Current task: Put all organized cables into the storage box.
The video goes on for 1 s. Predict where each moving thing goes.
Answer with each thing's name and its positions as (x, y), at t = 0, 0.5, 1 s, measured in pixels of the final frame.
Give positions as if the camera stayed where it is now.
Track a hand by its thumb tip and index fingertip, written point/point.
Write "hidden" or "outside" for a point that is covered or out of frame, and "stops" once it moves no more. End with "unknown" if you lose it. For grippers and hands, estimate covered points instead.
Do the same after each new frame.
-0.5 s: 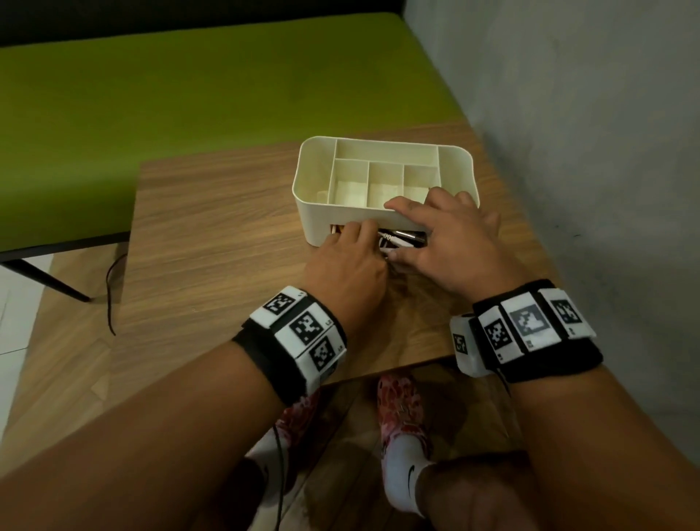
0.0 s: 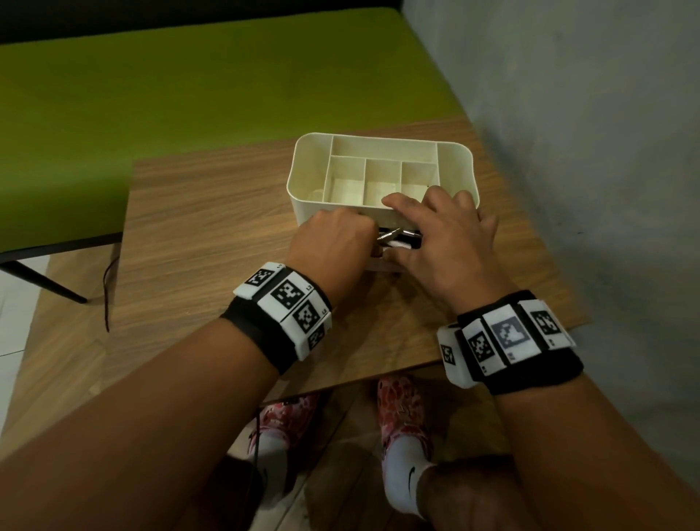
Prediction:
left hand: (373, 249)/(361, 239) (378, 241)/(360, 218) (383, 246)/(377, 147)
right hand: (382, 246)/(387, 196) (397, 231)/(391, 195) (383, 236)/(386, 194)

